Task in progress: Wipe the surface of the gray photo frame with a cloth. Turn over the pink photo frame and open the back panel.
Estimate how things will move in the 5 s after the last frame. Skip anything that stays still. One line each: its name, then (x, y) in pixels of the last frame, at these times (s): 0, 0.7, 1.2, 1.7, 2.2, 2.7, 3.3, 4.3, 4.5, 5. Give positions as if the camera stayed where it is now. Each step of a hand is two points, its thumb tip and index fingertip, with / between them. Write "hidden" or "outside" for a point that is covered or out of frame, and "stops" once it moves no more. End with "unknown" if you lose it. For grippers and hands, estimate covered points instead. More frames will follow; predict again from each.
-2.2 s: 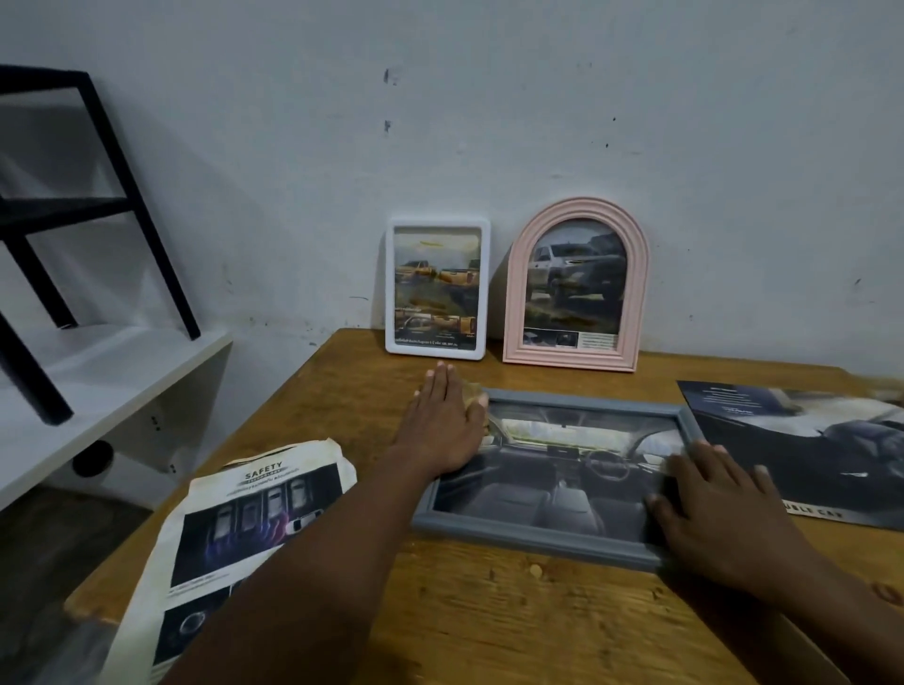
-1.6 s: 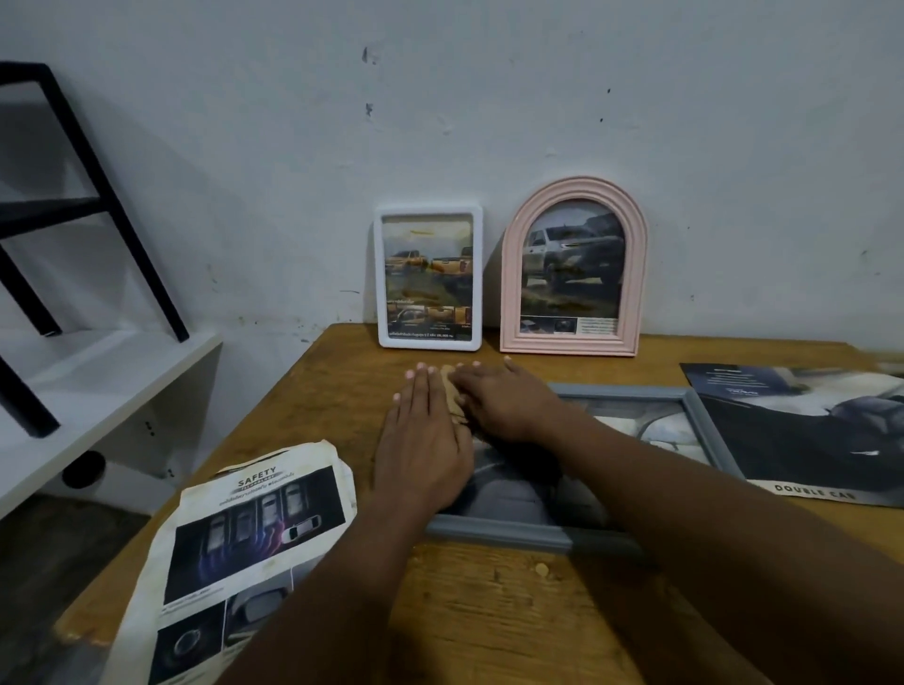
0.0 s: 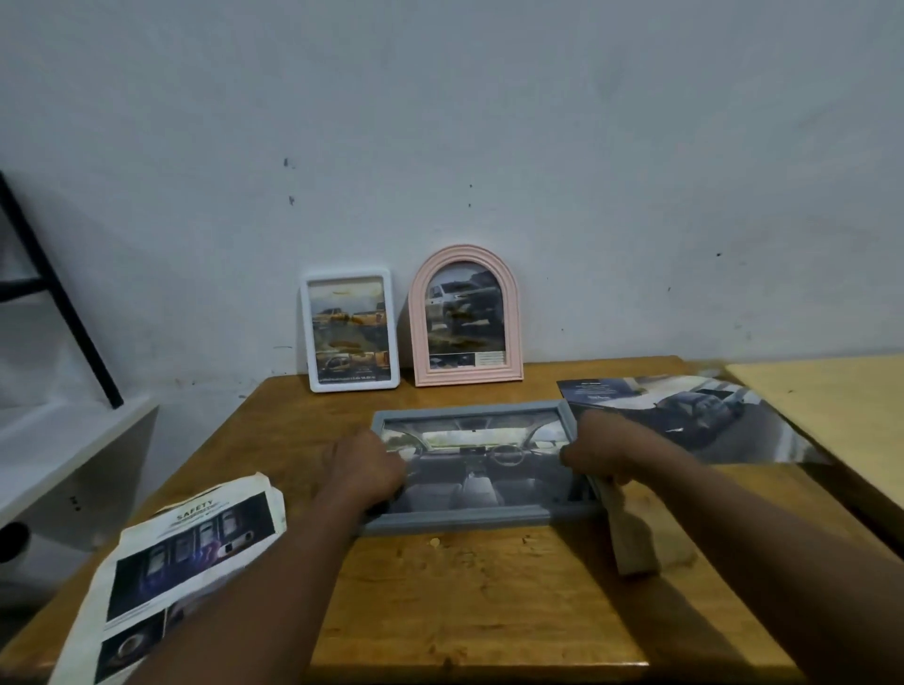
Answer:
gray photo frame: (477, 466) (491, 361) (613, 305) (623, 299) (615, 309) stops
pink arched photo frame: (465, 316) (465, 316) (465, 316) (465, 316) (465, 316) (465, 316) (465, 315) (498, 403) (482, 400) (435, 480)
brown arched back panel: hidden hidden hidden hidden hidden hidden hidden (542, 457) (535, 454) (433, 455)
arched truck picture with ADVANCED page on reverse: (465, 315) (465, 315) (465, 315) (465, 315) (465, 315) (465, 315) (465, 314) (492, 390) (475, 390) hidden
left hand: (406, 467)/(380, 456) (430, 383)/(377, 341) (589, 365)/(532, 281) (604, 343)/(562, 274) (587, 350)/(559, 287) (530, 346)/(515, 279) (459, 357)/(421, 306) (446, 333)/(432, 332) (408, 313)/(420, 329) (372, 389)/(382, 421)
right hand: (564, 455)/(580, 459) (605, 363)/(615, 335) (708, 321)/(719, 267) (701, 317)/(712, 265) (686, 325)/(704, 274) (619, 300)/(623, 278) (510, 330)/(517, 323) (499, 335)/(491, 319) (449, 337)/(456, 306) (421, 433)/(440, 416)

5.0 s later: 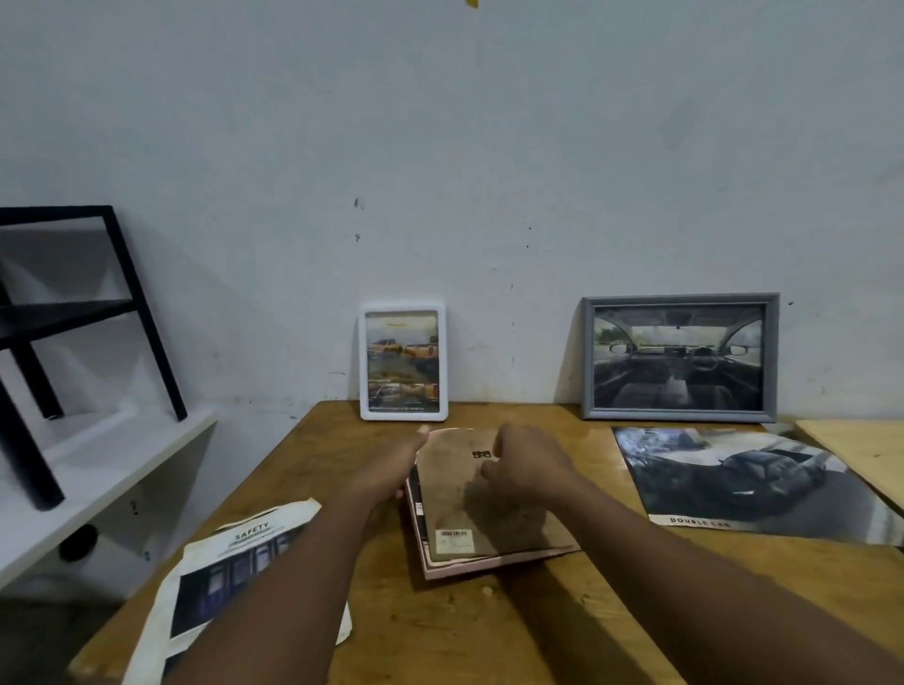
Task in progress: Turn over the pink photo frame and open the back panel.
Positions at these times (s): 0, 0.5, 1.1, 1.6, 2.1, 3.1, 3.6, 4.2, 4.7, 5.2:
pink arched photo frame: (487, 523) (456, 501) stops
brown arched back panel: (487, 497) (499, 499) (628, 430) (628, 484) (608, 483) stops
arched truck picture with ADVANCED page on reverse: hidden hidden (510, 499) (510, 499) (510, 499) (476, 496) (455, 489) (563, 429) (774, 472) (761, 478)
left hand: (426, 423)/(434, 455) (478, 456)/(457, 442) (503, 475)/(480, 448) (498, 475)/(477, 444) (484, 473)/(464, 435) (459, 483)/(444, 446) (436, 482)/(425, 446) (531, 435)/(514, 395) (744, 493)/(727, 464) (750, 493)/(728, 466)
right hand: (475, 472)/(493, 455) (508, 494)/(560, 453) (669, 397)/(669, 386) (650, 465)/(651, 457) (529, 470)/(539, 450) (490, 487)/(528, 441) (473, 497)/(495, 438) (593, 392)/(590, 376) (819, 444)/(802, 428) (759, 471)/(754, 461)

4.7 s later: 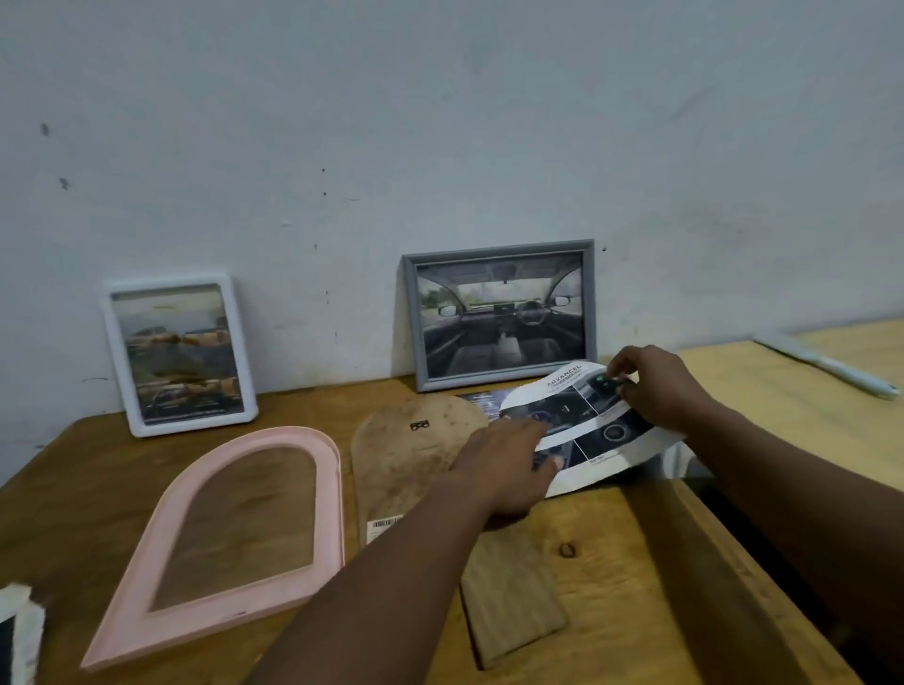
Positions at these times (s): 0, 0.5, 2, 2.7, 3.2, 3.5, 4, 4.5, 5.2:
SAFETY brochure page: (17, 636) (17, 636) outside outside outside outside outside outside outside
left hand: (559, 455)/(548, 424) (565, 454)/(549, 425) outside outside outside outside outside outside outside
right hand: (625, 389)/(611, 375) (577, 424)/(574, 414) outside outside outside outside outside outside outside

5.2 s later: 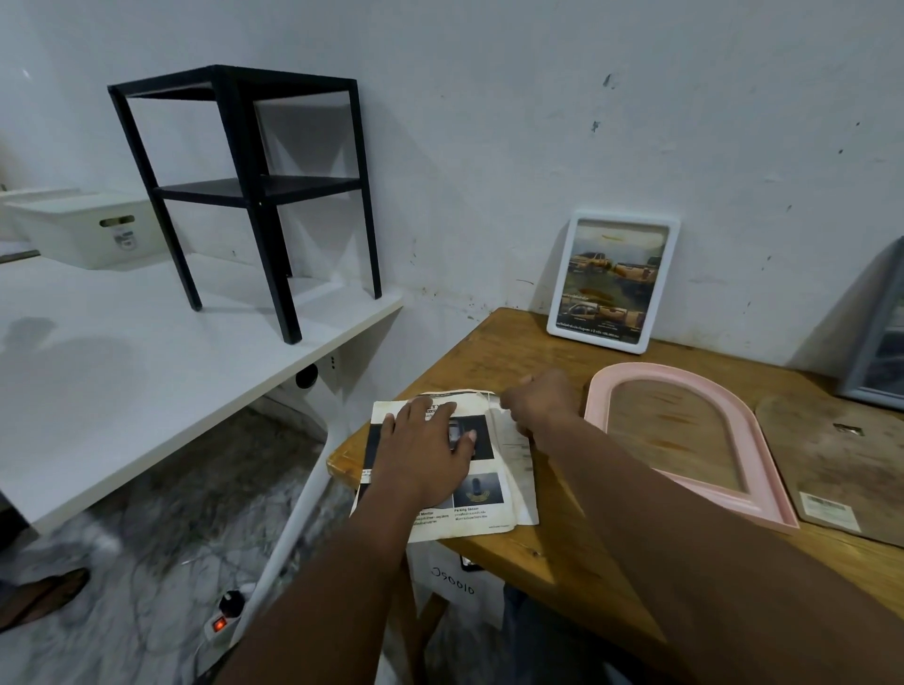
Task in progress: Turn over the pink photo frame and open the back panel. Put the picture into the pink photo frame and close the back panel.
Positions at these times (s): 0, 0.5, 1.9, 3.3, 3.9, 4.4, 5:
brown arched back panel: (839, 469) (839, 469) (839, 469) (839, 469) (861, 478) (891, 452) (743, 435)
arched car picture with plain white back: (514, 463) (515, 463) (671, 423) (663, 433) (694, 436) stops
left hand: (471, 426)/(453, 398) (471, 427)/(452, 398) (589, 417)/(562, 383) (636, 429)/(615, 390) (661, 428)/(637, 393) (661, 429)/(637, 393) (664, 413)/(641, 375)
right hand: (506, 397)/(514, 392) (499, 401)/(509, 404) (742, 367)/(723, 349) (711, 416)/(724, 398) (877, 484)/outside outside (774, 433)/(849, 425)

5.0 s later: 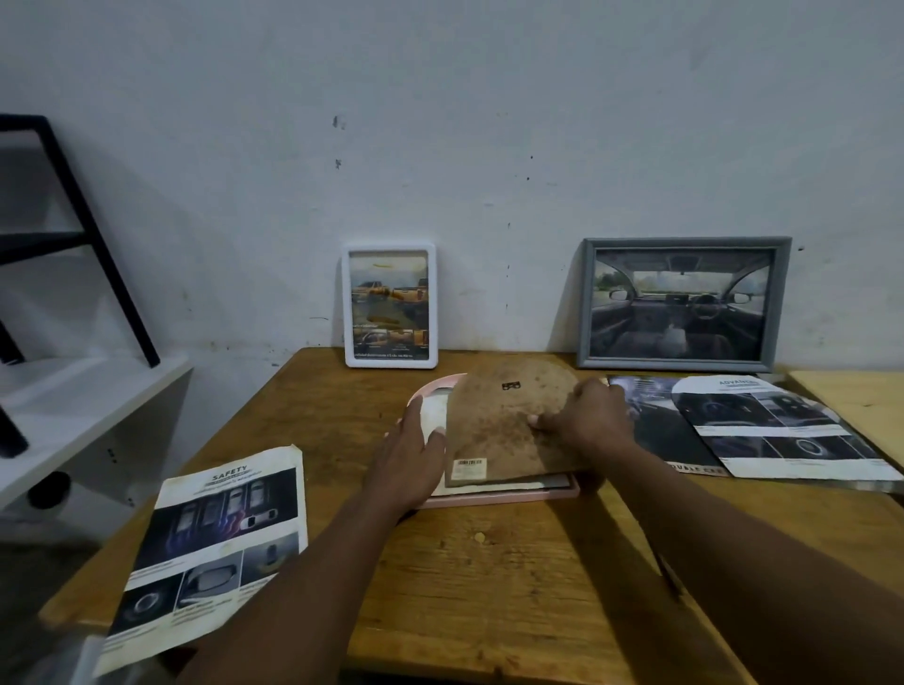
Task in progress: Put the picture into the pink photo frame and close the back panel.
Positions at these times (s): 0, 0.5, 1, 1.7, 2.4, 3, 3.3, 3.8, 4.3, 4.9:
pink arched photo frame: (487, 452) (487, 452) (487, 452) (487, 452) (487, 452) (487, 452) (487, 452) (487, 452) (527, 443) (506, 382)
brown arched back panel: (516, 421) (489, 441) (492, 441) (492, 442) (491, 440) (492, 440) (497, 441) (495, 438) (527, 439) hidden
arched car picture with plain white back: (435, 417) hidden hidden hidden hidden hidden hidden hidden hidden (507, 374)
left hand: (441, 424)/(421, 393) (447, 425)/(429, 391) (454, 431)/(441, 408) (474, 429)/(463, 400) (476, 414)/(463, 389) (486, 421)/(472, 390) (481, 418)/(469, 391) (480, 420)/(464, 398) (497, 433)/(482, 409) (491, 287)/(497, 306)
right hand: (525, 417)/(575, 394) (516, 426)/(546, 410) (534, 423)/(550, 441) (508, 417)/(515, 402) (505, 404)/(515, 397) (496, 415)/(502, 398) (497, 417)/(505, 404) (508, 418)/(530, 405) (582, 391)/(578, 394) (527, 293)/(515, 293)

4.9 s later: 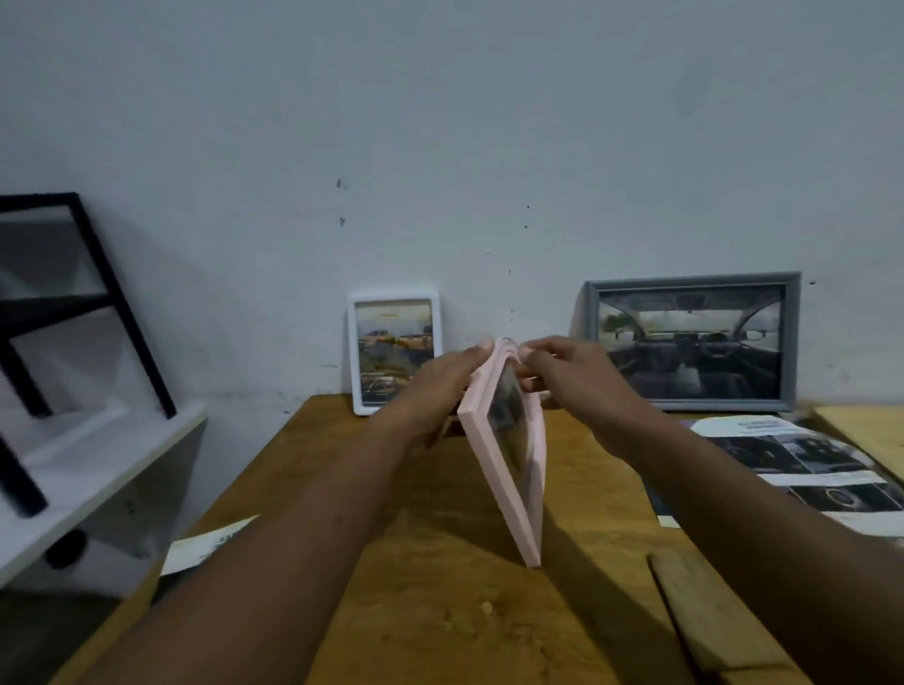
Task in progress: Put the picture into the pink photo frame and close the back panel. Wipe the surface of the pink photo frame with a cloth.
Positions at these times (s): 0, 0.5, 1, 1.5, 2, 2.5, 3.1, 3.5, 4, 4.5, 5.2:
tan cloth: (713, 616) (713, 616) (713, 616) (685, 619) (655, 515) (542, 401) (516, 426) (532, 439) (544, 456) (505, 482) (506, 507)
pink arched photo frame: (506, 445) (525, 480) (531, 481) (531, 481) (531, 477) (538, 486) (541, 490) (537, 486) stops
arched car picture with plain white back: (510, 431) (526, 473) (532, 476) (532, 476) (536, 475) (534, 478) (533, 494) (502, 476) (520, 479) (527, 461) (532, 471)
left hand: (490, 344)/(498, 359) (482, 488)/(467, 463) (505, 498)/(482, 455) (620, 560)/(601, 501) (531, 500)/(519, 453) (485, 445)/(475, 406) (488, 444)/(472, 404) (478, 429)/(461, 407) (481, 436)/(466, 411) stops
right hand: (527, 348)/(515, 347) (564, 486)/(574, 453) (566, 489)/(573, 456) (659, 585)/(673, 572) (670, 483)/(650, 496) (539, 398)/(531, 399) (519, 450)/(511, 437) (500, 467)/(517, 468) (547, 474)/(541, 465) (512, 503)/(493, 484) (511, 526)/(499, 520)

